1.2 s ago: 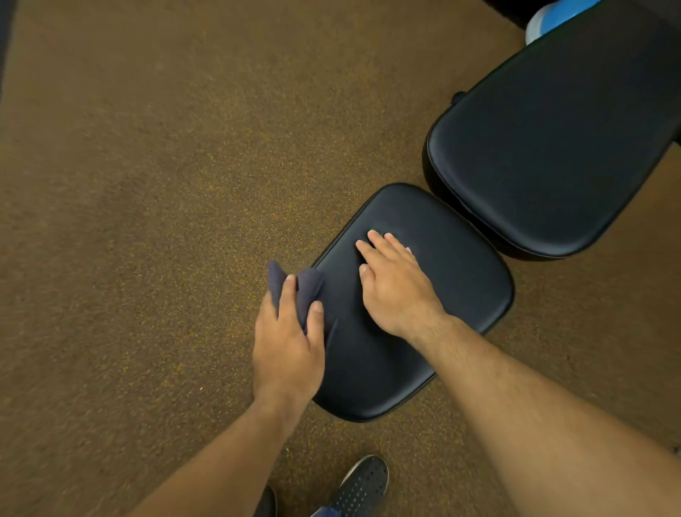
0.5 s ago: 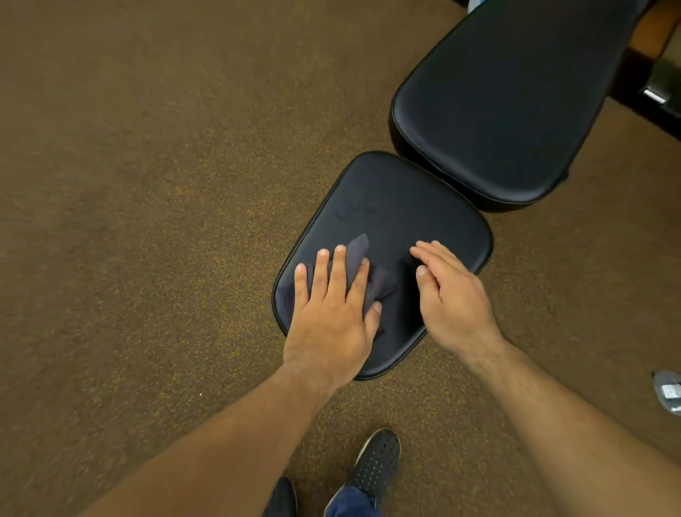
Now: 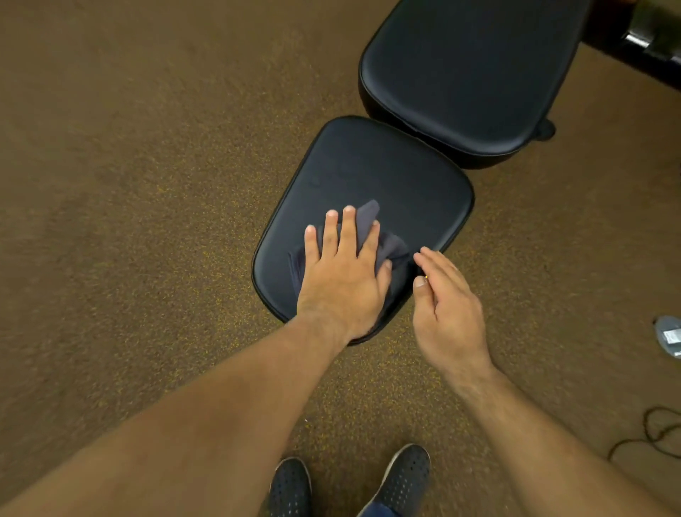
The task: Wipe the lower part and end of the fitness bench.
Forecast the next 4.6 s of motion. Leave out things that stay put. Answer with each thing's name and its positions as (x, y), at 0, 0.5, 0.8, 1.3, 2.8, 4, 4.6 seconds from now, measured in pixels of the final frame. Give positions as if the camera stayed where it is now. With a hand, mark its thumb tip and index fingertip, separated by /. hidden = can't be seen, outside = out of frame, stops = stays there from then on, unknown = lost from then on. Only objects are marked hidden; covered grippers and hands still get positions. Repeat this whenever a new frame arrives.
dark gray cleaning cloth: (356, 250) (392, 267) (420, 253) (409, 234) (347, 335) (470, 206) (472, 200)
left hand: (383, 262)/(368, 223) (425, 284)/(414, 242) (435, 238)/(414, 193) (255, 209)/(267, 219) (247, 233)/(270, 251) (450, 149)/(436, 148) (443, 137)/(432, 160)
right hand: (422, 279)/(416, 255) (470, 295)/(464, 273) (440, 264)/(446, 254) (374, 232)/(430, 223) (358, 287)/(350, 321) (471, 171)/(464, 190) (469, 172)/(461, 199)

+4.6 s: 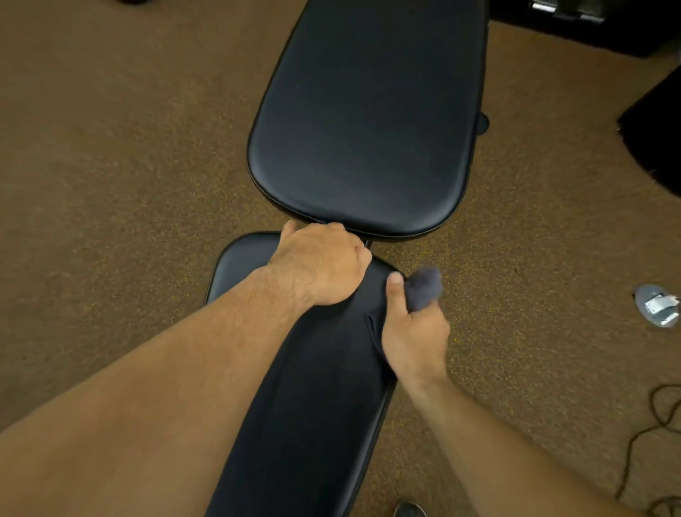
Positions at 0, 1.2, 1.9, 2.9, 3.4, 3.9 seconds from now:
dark gray cleaning cloth: (410, 304) (399, 203) outside (564, 46) (479, 137) (461, 167)
left hand: (357, 243)/(354, 259) (390, 164)/(389, 191) outside (547, 41)/(542, 36) (471, 140)/(472, 130) (454, 177)/(451, 176)
right hand: (397, 273)/(398, 299) (346, 250)/(420, 120) outside (577, 43)/(566, 41) (489, 140)/(482, 138) (469, 176)/(462, 173)

